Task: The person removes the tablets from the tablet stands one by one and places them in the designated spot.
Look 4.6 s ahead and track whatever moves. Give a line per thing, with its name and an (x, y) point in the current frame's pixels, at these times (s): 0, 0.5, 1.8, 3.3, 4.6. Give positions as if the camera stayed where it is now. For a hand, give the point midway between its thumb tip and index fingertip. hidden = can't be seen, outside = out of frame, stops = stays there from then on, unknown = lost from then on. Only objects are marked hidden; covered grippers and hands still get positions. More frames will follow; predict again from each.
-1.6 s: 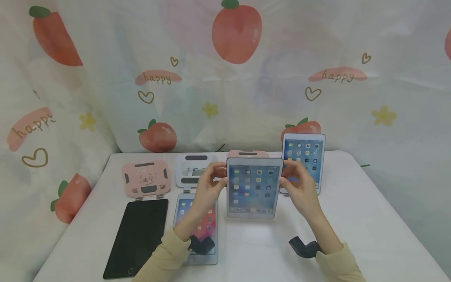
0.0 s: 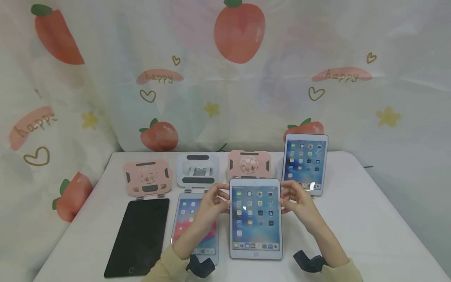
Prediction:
left hand: (238, 195) (238, 196) (236, 199) (239, 202) (267, 204)
right hand: (286, 192) (285, 193) (279, 198) (278, 197) (307, 187)

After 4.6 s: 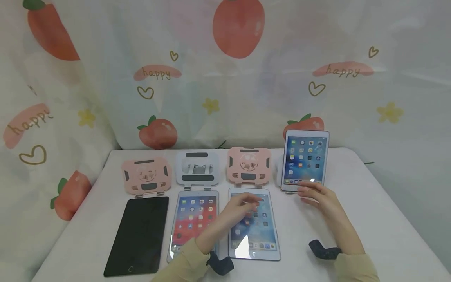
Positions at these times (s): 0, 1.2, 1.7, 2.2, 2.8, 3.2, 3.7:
left hand: (267, 202) (289, 168) (291, 155) (290, 142) (292, 140) stops
right hand: (308, 185) (336, 161) (338, 147) (336, 140) stops

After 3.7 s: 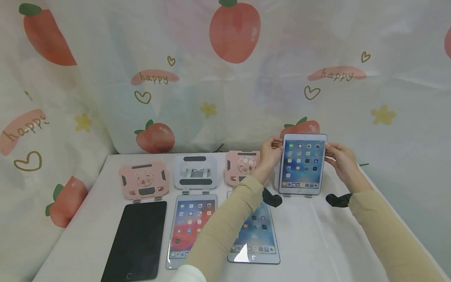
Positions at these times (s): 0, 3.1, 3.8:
white tablet with blue screen: (303, 164) (315, 220) (312, 225)
left hand: (290, 144) (296, 193) (293, 197)
right hand: (331, 143) (343, 193) (336, 195)

